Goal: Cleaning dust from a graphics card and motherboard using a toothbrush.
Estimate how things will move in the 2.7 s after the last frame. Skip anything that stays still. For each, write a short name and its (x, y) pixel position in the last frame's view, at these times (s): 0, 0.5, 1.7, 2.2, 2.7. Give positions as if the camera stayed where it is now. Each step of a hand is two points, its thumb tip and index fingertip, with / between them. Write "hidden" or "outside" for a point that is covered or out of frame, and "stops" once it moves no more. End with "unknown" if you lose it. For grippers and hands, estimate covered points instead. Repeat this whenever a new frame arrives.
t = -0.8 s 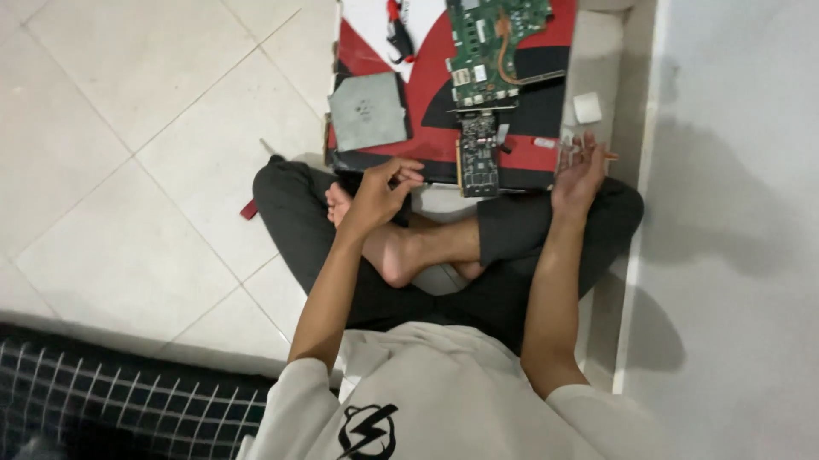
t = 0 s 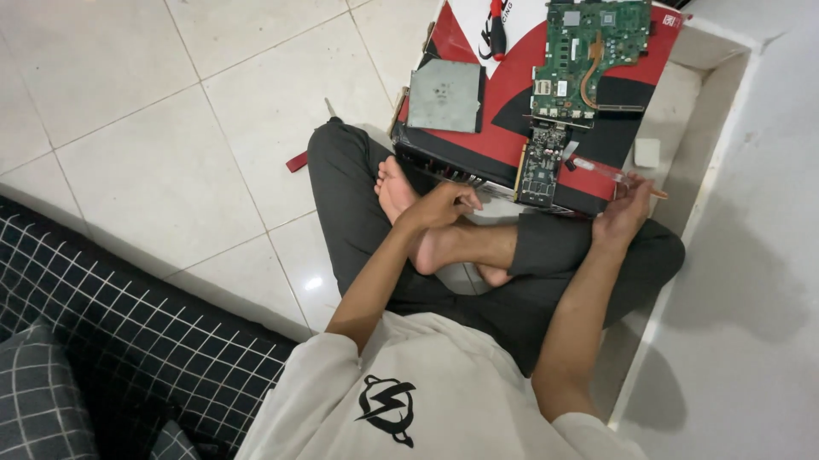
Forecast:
clear plastic toothbrush: (609, 174) (608, 176) (636, 192) (617, 183) (611, 192)
left hand: (470, 213)/(480, 208) (478, 187)/(485, 202) (596, 181)/(584, 168) (581, 182)/(580, 173) (578, 192)/(584, 182)
right hand: (655, 180)/(639, 175) (655, 181)/(636, 177) (677, 199)/(667, 198) (664, 192)/(651, 195) (647, 186)/(655, 196)

